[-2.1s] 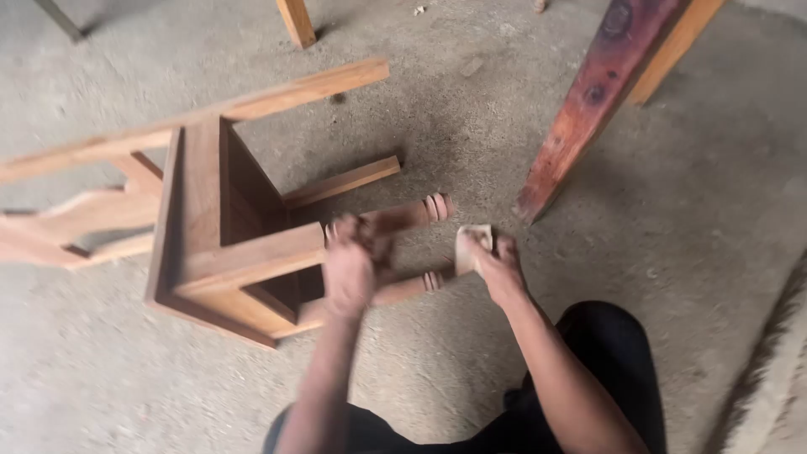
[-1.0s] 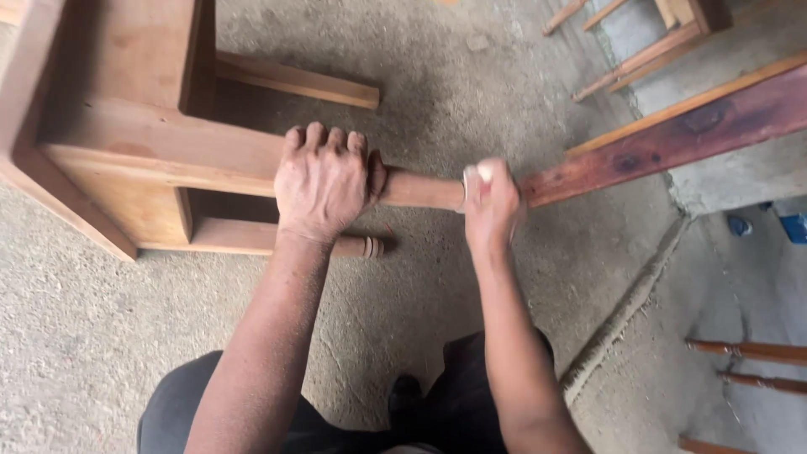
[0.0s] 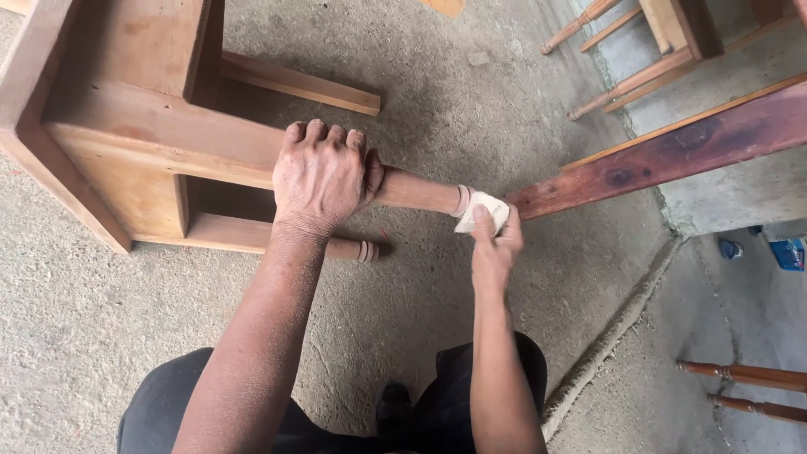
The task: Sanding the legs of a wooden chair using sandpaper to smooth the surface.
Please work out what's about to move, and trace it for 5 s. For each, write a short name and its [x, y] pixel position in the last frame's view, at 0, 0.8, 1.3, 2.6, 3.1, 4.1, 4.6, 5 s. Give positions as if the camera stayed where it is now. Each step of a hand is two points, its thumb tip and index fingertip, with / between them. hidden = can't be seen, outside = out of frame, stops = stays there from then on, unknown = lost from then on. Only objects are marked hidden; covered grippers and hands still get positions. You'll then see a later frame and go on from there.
folded piece of sandpaper: [483, 212] [469, 208] [476, 172] [465, 214] [472, 176] [474, 167] [501, 187] [480, 174]
left hand: [374, 153]/[346, 153] [370, 143]/[346, 147] [368, 145]/[343, 145] [372, 146]/[344, 149] [373, 144]/[347, 146] [373, 151]/[346, 149] [375, 154]/[352, 148] [388, 160]/[350, 148]
right hand: [481, 211]/[482, 207] [467, 192]/[482, 194] [479, 166]/[489, 169] [463, 207]/[476, 210] [468, 169]/[484, 165] [476, 166]/[490, 169] [501, 183]/[507, 183] [469, 172]/[468, 174]

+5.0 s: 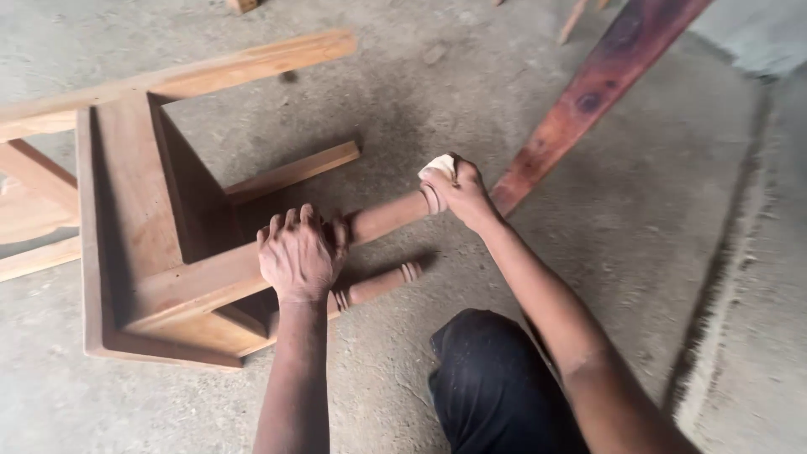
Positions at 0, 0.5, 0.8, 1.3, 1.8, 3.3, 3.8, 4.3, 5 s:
folded piece of sandpaper: [439, 168] [433, 203] [427, 197] [432, 191] [420, 172] [426, 210] [427, 210] [427, 216] [425, 217]
left hand: [340, 214]/[311, 222] [371, 223]/[363, 204] [363, 221]/[358, 211] [364, 220]/[358, 209] [362, 220]/[355, 214] stops
right hand: [427, 173]/[430, 174] [422, 195]/[422, 181] [413, 190]/[413, 183] [429, 185]/[434, 180] [411, 170]/[414, 171] [418, 200]/[429, 208] [412, 192]/[427, 198] [417, 202]/[428, 209] [414, 202]/[424, 208]

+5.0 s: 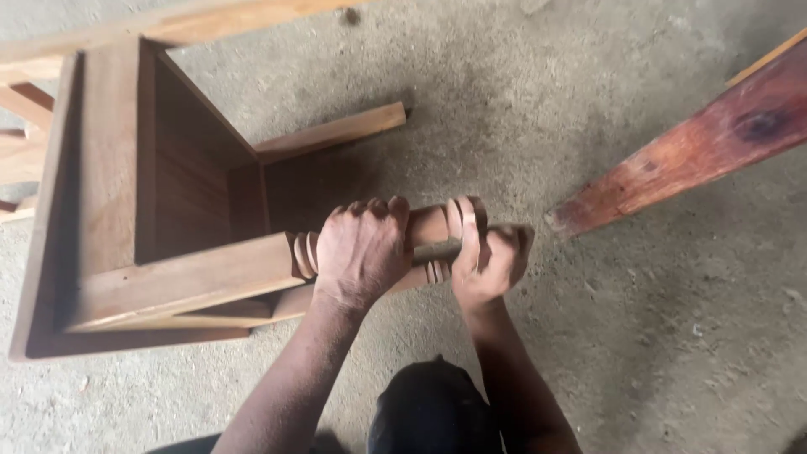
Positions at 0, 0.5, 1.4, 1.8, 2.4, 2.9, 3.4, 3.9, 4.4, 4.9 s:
folded piece of sandpaper: [483, 243] [483, 238] [477, 258] [473, 244] [466, 234] [458, 205] [455, 242] [457, 234] [473, 173] [450, 206]
right hand: [472, 218]/[483, 230] [476, 214]/[487, 226] [467, 232]/[481, 245] [468, 230]/[477, 237] [453, 212]/[466, 210] [458, 192]/[464, 181] [448, 224]/[460, 221] [447, 221]/[461, 217] [465, 172]/[477, 175] [440, 201]/[453, 188]

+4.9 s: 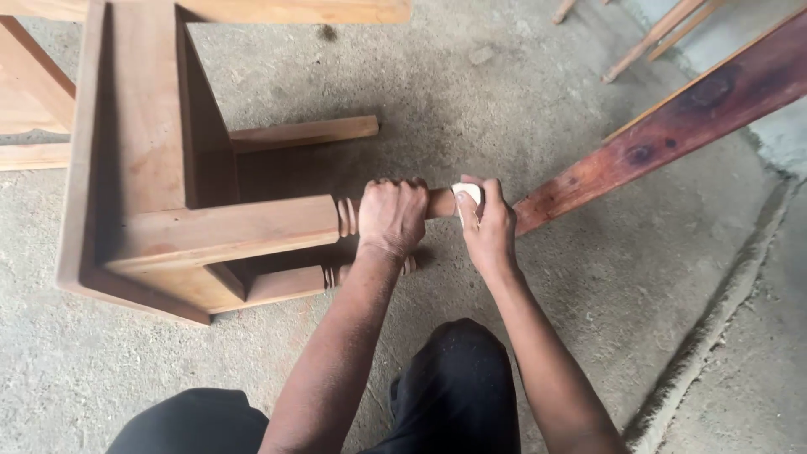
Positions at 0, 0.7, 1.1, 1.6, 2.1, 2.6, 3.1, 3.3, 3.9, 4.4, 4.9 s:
folded piece of sandpaper: [467, 197] [467, 198] [466, 194] [458, 181] [460, 198] [465, 203] [451, 196] [450, 253] [457, 238] [458, 235] [453, 240]
left hand: [410, 205]/[406, 202] [413, 207]/[406, 206] [406, 211]/[404, 204] [404, 208]/[401, 206] [403, 206]/[399, 206] [400, 210]/[397, 210] [399, 213]/[394, 212] [398, 214]/[395, 210] [396, 223]/[392, 210] stops
right hand: [460, 192]/[470, 184] [459, 194]/[476, 194] [465, 193]/[472, 193] [449, 190]/[467, 179] [458, 203]/[475, 195] [472, 199]/[476, 200] [454, 205]/[466, 199] [456, 240]/[463, 246] [453, 220]/[466, 225] [454, 216]/[462, 225] [449, 221]/[458, 229]

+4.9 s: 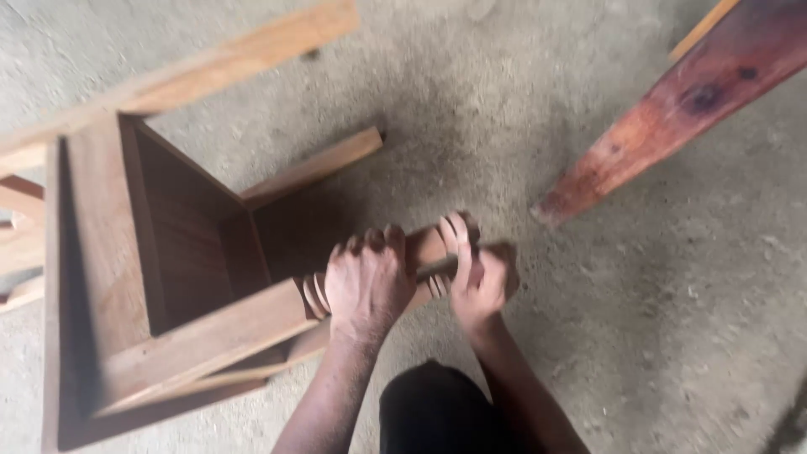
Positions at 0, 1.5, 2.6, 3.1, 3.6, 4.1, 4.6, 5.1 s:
folded piece of sandpaper: [474, 266] [461, 354] [468, 301] [457, 318] [481, 337] [475, 339] [474, 257] [472, 258]
left hand: [397, 259]/[389, 252] [448, 345]/[454, 319] [464, 315]/[458, 292] [465, 322]/[467, 312] [469, 321]/[475, 316] [457, 347]/[470, 349] [413, 282]/[393, 253] [409, 285]/[395, 255]
right hand: [464, 242]/[477, 251] [458, 328]/[447, 321] [476, 333]/[472, 305] [477, 336]/[484, 323] [490, 336]/[485, 333] [471, 350]/[465, 327] [459, 252]/[476, 244] [467, 254]/[472, 253]

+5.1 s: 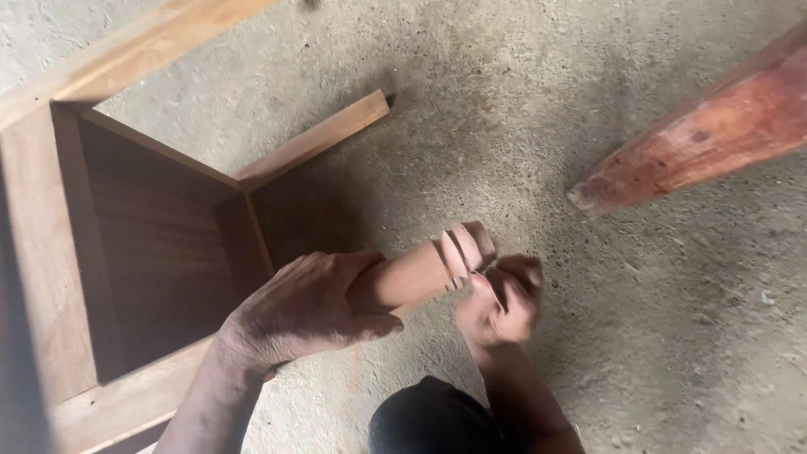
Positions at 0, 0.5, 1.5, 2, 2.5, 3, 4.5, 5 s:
folded piece of sandpaper: [492, 285] [491, 306] [482, 307] [480, 301] [497, 318] [441, 335] [466, 326] [472, 327]
left hand: [406, 330]/[392, 278] [406, 334]/[392, 276] [397, 340]/[379, 283] [401, 343]/[386, 286] [417, 360]/[392, 297] [432, 375]/[403, 320] [402, 371]/[384, 330] [405, 370]/[387, 333]
right hand: [485, 280]/[492, 276] [489, 275]/[492, 284] [476, 291]/[498, 292] [466, 276]/[483, 279] [498, 286]/[486, 306] [477, 265]/[469, 295] [485, 299]/[475, 307] [494, 288]/[485, 302]

